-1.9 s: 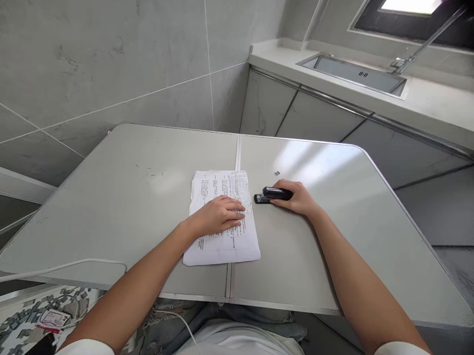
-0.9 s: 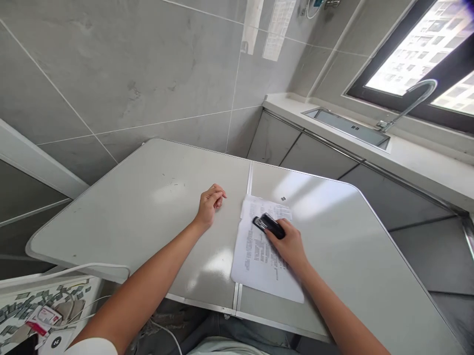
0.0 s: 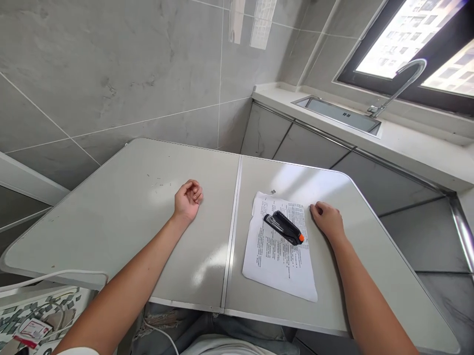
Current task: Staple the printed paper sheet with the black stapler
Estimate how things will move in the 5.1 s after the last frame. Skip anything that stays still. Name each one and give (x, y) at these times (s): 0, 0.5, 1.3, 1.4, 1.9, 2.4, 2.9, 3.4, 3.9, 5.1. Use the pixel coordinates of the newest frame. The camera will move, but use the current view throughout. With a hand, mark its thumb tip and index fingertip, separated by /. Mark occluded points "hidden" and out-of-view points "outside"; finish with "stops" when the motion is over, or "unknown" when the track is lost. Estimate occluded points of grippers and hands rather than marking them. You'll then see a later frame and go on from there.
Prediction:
black stapler with orange button: (285, 228) (284, 232) (261, 247) (259, 250) (240, 237) (202, 229) (196, 228) stops
printed paper sheet: (280, 245) (276, 249) (258, 264) (259, 266) (239, 255) (196, 247) (190, 245) stops
left hand: (195, 184)/(196, 187) (197, 185)/(198, 187) (202, 185)/(203, 188) (204, 186)/(205, 189) (198, 184)/(200, 187) (172, 182)/(174, 186) (152, 175)/(150, 174) (160, 172)/(163, 173) (147, 168)/(141, 185) (176, 196)/(160, 199)
right hand: (312, 207)/(318, 215) (277, 216)/(267, 207) (244, 229)/(229, 220) (242, 233)/(227, 225) (222, 223)/(207, 217) (195, 212)/(189, 204) (193, 211)/(186, 205) (196, 207)/(189, 206) (216, 191)/(209, 189) (223, 186)/(219, 186)

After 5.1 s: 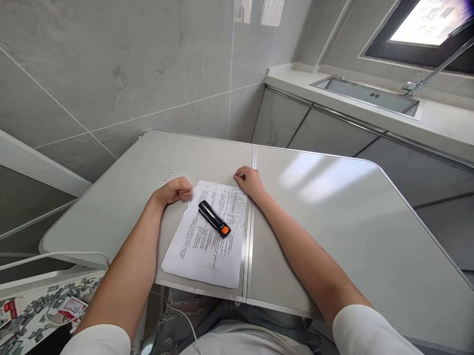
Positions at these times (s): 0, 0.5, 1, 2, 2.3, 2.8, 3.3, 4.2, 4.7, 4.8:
left hand: (192, 187)/(175, 190) (194, 182)/(177, 189) (194, 177)/(184, 189) (195, 178)/(195, 184) (194, 170)/(197, 171) (199, 184)/(210, 181) (203, 183)/(211, 178) (204, 178)/(205, 183) stops
right hand: (237, 176)/(233, 177) (238, 174)/(256, 178) (248, 171)/(263, 176) (245, 181)/(259, 184) (244, 180)/(258, 184) (245, 180)/(259, 185) (247, 187)/(260, 188) (237, 177)/(242, 184) (234, 205)/(235, 210) (232, 206)/(230, 209)

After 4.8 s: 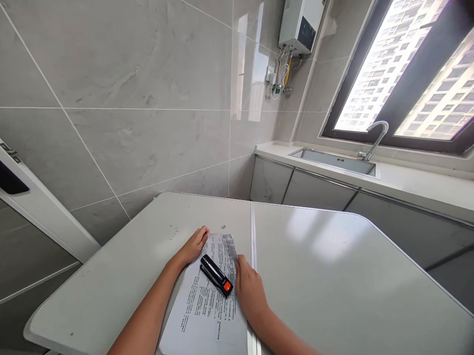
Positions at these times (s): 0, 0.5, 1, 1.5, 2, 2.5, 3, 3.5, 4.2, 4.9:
black stapler with orange button: (216, 275) (234, 281) (252, 280) (257, 277) (257, 277) (257, 277) (257, 277) (257, 277) (255, 274) (304, 266)
printed paper sheet: (211, 297) (229, 297) (249, 293) (256, 294) (256, 294) (256, 294) (256, 294) (256, 294) (256, 294) (252, 282)
left hand: (209, 234)/(209, 237) (208, 236)/(212, 232) (210, 240)/(214, 240) (228, 254)/(233, 258) (228, 256)/(234, 257) (228, 255)/(234, 256) (228, 254)/(232, 258) (228, 254)/(232, 258) (230, 257)/(237, 256) (266, 270)/(265, 249)
right hand: (236, 266)/(234, 270) (257, 271)/(253, 268) (276, 269)/(272, 267) (278, 262)/(274, 262) (277, 263)/(275, 266) (278, 262)/(275, 265) (279, 263)/(274, 263) (279, 263)/(274, 263) (260, 278)/(257, 264) (305, 268)/(295, 253)

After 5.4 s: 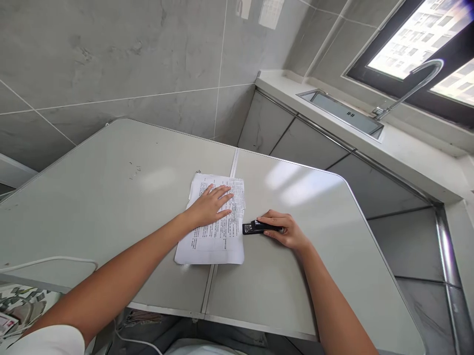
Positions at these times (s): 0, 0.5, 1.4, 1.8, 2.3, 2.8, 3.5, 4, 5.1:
black stapler with orange button: (263, 228) (266, 220) (250, 210) (243, 214) stops
printed paper sheet: (213, 221) (214, 221) (225, 242) stops
left hand: (230, 211)/(234, 197) (231, 216)/(238, 209) (227, 222)/(231, 213) (227, 220)/(228, 210) (228, 220)/(224, 212) (228, 221)/(223, 212) (228, 221)/(223, 212) (223, 218)/(223, 213) (228, 223)/(222, 212)
right hand: (265, 232)/(257, 220) (267, 225)/(264, 210) (251, 214)/(256, 207) (245, 219)/(247, 209) (265, 215)/(264, 215) (228, 240)/(220, 237) (234, 239)/(226, 244) (207, 220)/(200, 227) (256, 213)/(251, 209)

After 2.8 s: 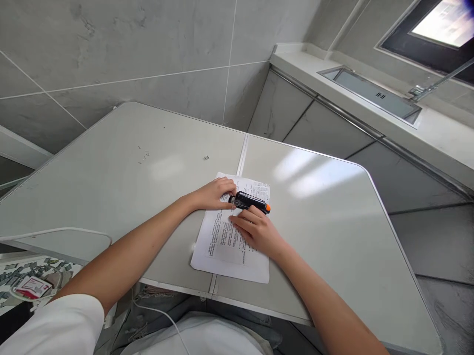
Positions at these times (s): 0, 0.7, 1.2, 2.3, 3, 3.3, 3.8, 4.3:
black stapler with orange button: (250, 203) (249, 203) (251, 203) (250, 202) (249, 202) (248, 202) (261, 195) (247, 199)
left hand: (237, 208)/(232, 199) (237, 208)/(232, 199) (232, 205)/(232, 200) (237, 210)/(231, 199) (237, 209)/(230, 198) (236, 209)/(230, 199) (223, 169)/(234, 169) (235, 184)/(244, 185)
right hand: (237, 226)/(229, 223) (242, 226)/(234, 230) (216, 205)/(209, 212) (267, 200)/(261, 196) (268, 205)/(262, 195) (250, 207)/(249, 195) (266, 202)/(260, 191) (250, 208)/(241, 206)

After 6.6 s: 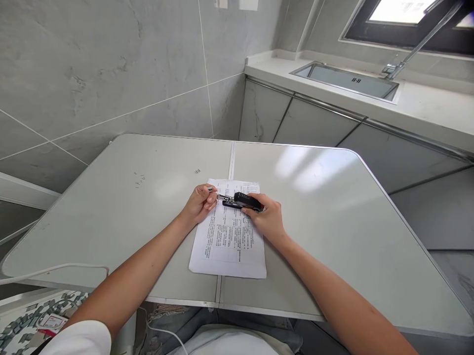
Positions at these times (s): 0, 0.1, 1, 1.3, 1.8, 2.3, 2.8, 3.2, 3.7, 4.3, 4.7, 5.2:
small strip of metal staples: (211, 190) (211, 190) (228, 223) (231, 228) (236, 228) (278, 185) (277, 185) hidden hidden hidden (274, 175) (274, 175)
left hand: (208, 188)/(216, 191) (206, 187)/(214, 191) (225, 227)/(227, 224) (232, 236)/(229, 233) (233, 239)/(231, 234) (208, 184)/(210, 192) (206, 181)/(206, 170) (201, 183)/(209, 177) (205, 181)/(213, 180) (209, 182)/(216, 184) (216, 186)/(221, 187) (218, 188)/(223, 188)
right hand: (246, 206)/(246, 198) (245, 206)/(245, 198) (233, 224)/(230, 219) (235, 230)/(228, 230) (241, 227)/(235, 231) (281, 186)/(276, 187) (278, 188)/(275, 185) (278, 191)/(274, 191) (275, 191)/(269, 189) (272, 190)/(267, 190) (272, 191)/(265, 188) (262, 192)/(255, 193)

